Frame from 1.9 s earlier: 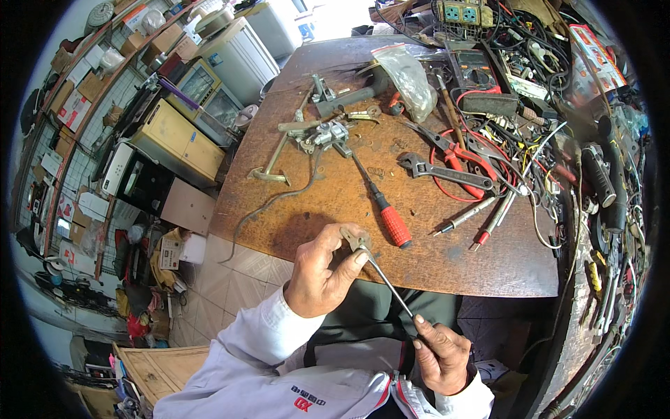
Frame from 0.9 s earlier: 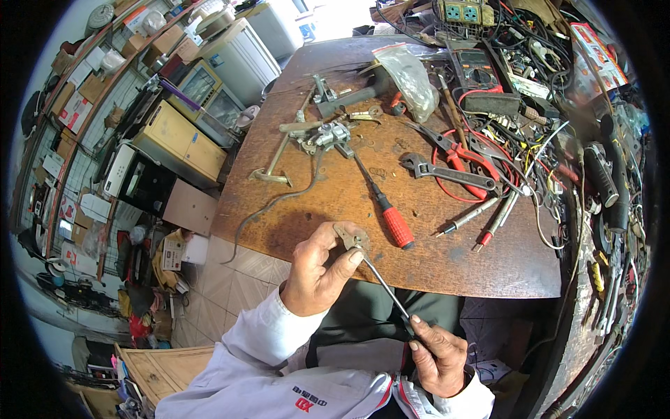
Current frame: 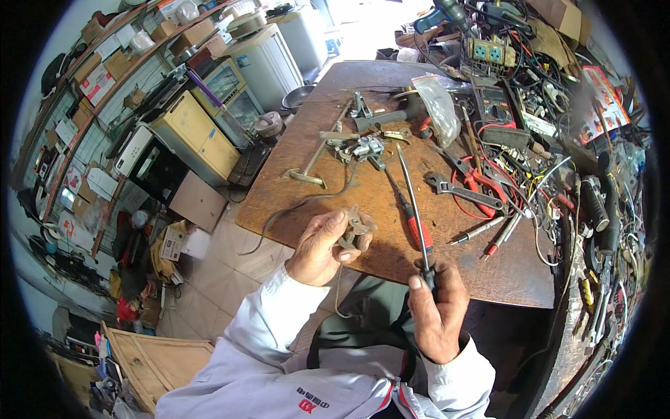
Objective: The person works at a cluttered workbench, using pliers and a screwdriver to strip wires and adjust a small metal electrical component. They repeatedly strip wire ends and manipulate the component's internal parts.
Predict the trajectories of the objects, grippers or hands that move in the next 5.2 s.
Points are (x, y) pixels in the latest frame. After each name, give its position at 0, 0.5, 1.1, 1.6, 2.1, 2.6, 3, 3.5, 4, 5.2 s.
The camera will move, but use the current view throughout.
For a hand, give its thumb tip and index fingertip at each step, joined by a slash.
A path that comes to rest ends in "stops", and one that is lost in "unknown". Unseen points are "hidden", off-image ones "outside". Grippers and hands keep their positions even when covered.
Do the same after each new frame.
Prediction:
black-handled long screwdriver: (423, 249) (411, 247) (430, 259) (457, 316) (470, 353) (469, 355) (466, 353) (461, 353) (465, 357) (447, 352)
metal component with bracket and thin tube: (355, 227) (357, 242) (404, 289) (410, 289) (421, 296) (428, 294) (430, 293) (430, 290) (431, 293) (419, 289)
left hand: (334, 208)/(366, 222) (357, 222)/(366, 244) (408, 300)/(407, 305) (410, 303)/(420, 295) (425, 313)/(433, 283) (429, 308)/(434, 296) (433, 308)/(433, 301) (434, 306)/(426, 305) (434, 309)/(434, 306) (422, 304)/(418, 307)
right hand: (414, 281)/(419, 267) (400, 275)/(406, 260) (418, 282)/(429, 263) (455, 344)/(467, 321) (471, 374)/(476, 354) (469, 374)/(474, 354) (465, 374)/(472, 355) (461, 376)/(465, 355) (460, 378)/(469, 358) (447, 379)/(453, 356)

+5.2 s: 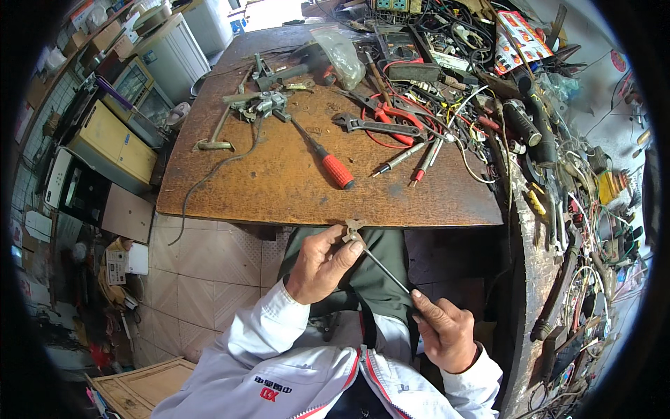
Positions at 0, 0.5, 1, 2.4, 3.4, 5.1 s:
black-handled long screwdriver: (406, 291) (398, 294) (391, 297) (389, 280) (460, 208) hidden
metal component with bracket and thin tube: (353, 230) (351, 230) (352, 228) (352, 233) (228, 290) (262, 282)
left hand: (361, 244)/(358, 250) (360, 244)/(355, 251) (360, 240)/(356, 249) (370, 251)/(358, 253) (215, 259)/(226, 259) (266, 287)/(267, 283)
right hand: (418, 319)/(413, 292) (413, 326)/(406, 298) (399, 331)/(397, 301) (394, 311)/(396, 287) (451, 224)/(463, 203) (386, 159)/(387, 131)

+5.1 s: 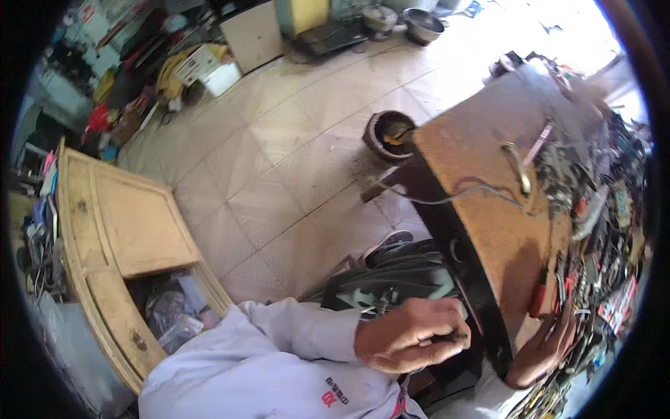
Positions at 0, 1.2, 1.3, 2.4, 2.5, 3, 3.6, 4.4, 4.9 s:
metal component with bracket and thin tube: (450, 337) (545, 286) (545, 286) (537, 285) (537, 286) (527, 328) (485, 356) (476, 363) (519, 333)
left hand: (454, 347)/(457, 344) (584, 256)/(570, 260) (584, 266)/(571, 273) (563, 277)/(554, 304) (563, 280)/(556, 306) (540, 347)/(532, 340) (478, 370)/(493, 353) (470, 377)/(470, 362) (518, 338)/(522, 324)
right hand: (553, 314)/(570, 304) (473, 373)/(455, 373) (473, 373)/(455, 373) (436, 340)/(441, 350) (436, 339)/(441, 350) (456, 367)/(473, 359) (494, 359)/(481, 360) (485, 364)/(477, 368) (485, 355)/(489, 335)

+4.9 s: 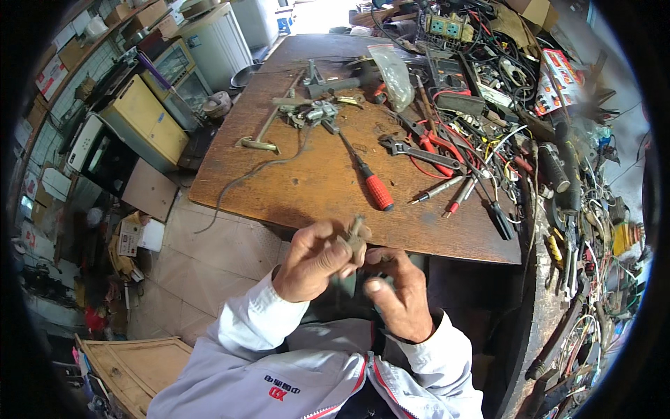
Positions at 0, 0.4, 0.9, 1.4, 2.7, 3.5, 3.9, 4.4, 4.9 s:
metal component with bracket and thin tube: (354, 241) (311, 230) (326, 253) (332, 270) (337, 213) (348, 215) (373, 235) (347, 272) (333, 234)
left hand: (341, 248)/(362, 231) (270, 191)/(294, 182) (283, 191)/(307, 204) (276, 185)/(303, 193) (300, 183)/(338, 185) (329, 201)/(363, 193) (362, 237)/(385, 235) (341, 279)/(362, 268) (337, 247)/(339, 237)
right hand: (363, 282)/(371, 262) (365, 294)/(373, 288) (365, 294)/(381, 294) (351, 288)/(359, 300) (358, 283)/(363, 286) (358, 285)/(357, 285) (374, 287)/(378, 277) (434, 237)/(440, 231) (431, 149)/(443, 140)

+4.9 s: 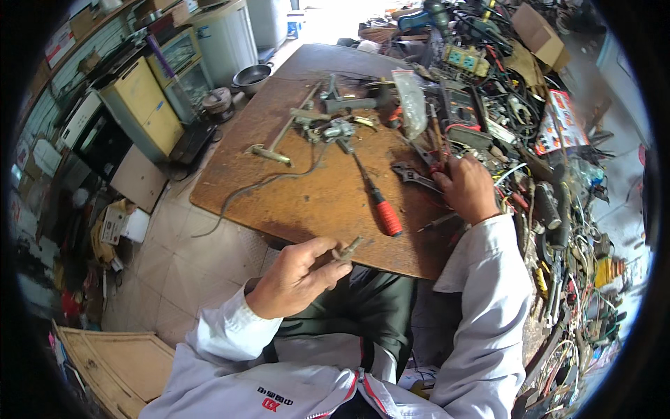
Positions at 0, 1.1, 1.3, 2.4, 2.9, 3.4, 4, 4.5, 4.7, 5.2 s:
metal component with bracket and thin tube: (342, 255) (327, 248) (329, 250) (345, 260) (372, 246) (473, 313) outside outside outside outside
red-handled needle-nose pliers: (438, 168) (438, 255) (402, 281) (388, 293) (455, 227) stops
left hand: (347, 268)/(347, 258) (315, 237)/(341, 250) (318, 239)/(341, 252) (339, 261)/(348, 263) (360, 248)/(381, 245) (507, 201)/(522, 227) (497, 279)/(494, 275) stops
right hand: (438, 178)/(450, 170) (423, 266)/(434, 271) (389, 292)/(397, 290) (384, 307)/(393, 295) (408, 285)/(442, 251) (431, 385)/(444, 369) outside outside outside outside

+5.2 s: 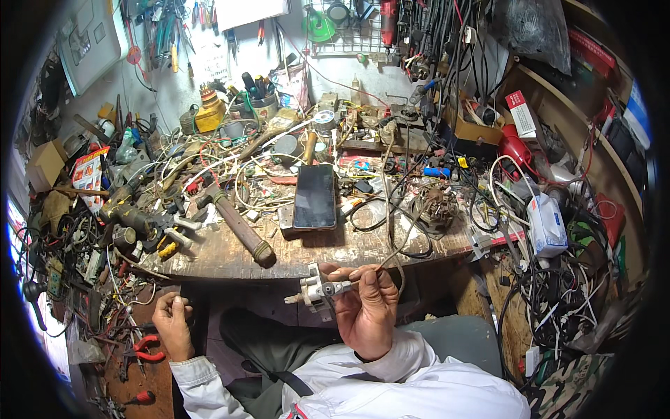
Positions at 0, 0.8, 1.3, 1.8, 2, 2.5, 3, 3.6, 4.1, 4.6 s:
metal component with bracket and thin tube: (354, 282) (351, 291) (266, 268) (182, 284) (173, 298) (170, 348) (165, 352) (164, 353) (176, 359) (183, 371)
left hand: (176, 296)/(177, 295) (177, 297)/(178, 295) (201, 275)/(199, 262) (168, 287)/(170, 275) (153, 308)/(162, 297) (146, 350)/(157, 338) (144, 356)/(153, 342) (146, 356)/(154, 345) (151, 356)/(148, 344) (155, 364)/(157, 355)
right hand: (369, 278)/(354, 275) (357, 287)/(341, 286) (274, 331)/(282, 330) (259, 355)/(267, 353) (257, 367)/(260, 364) (257, 385)/(262, 380) (257, 389)/(262, 385) (257, 389)/(263, 385) (260, 387)/(259, 385) (263, 392)/(263, 390)

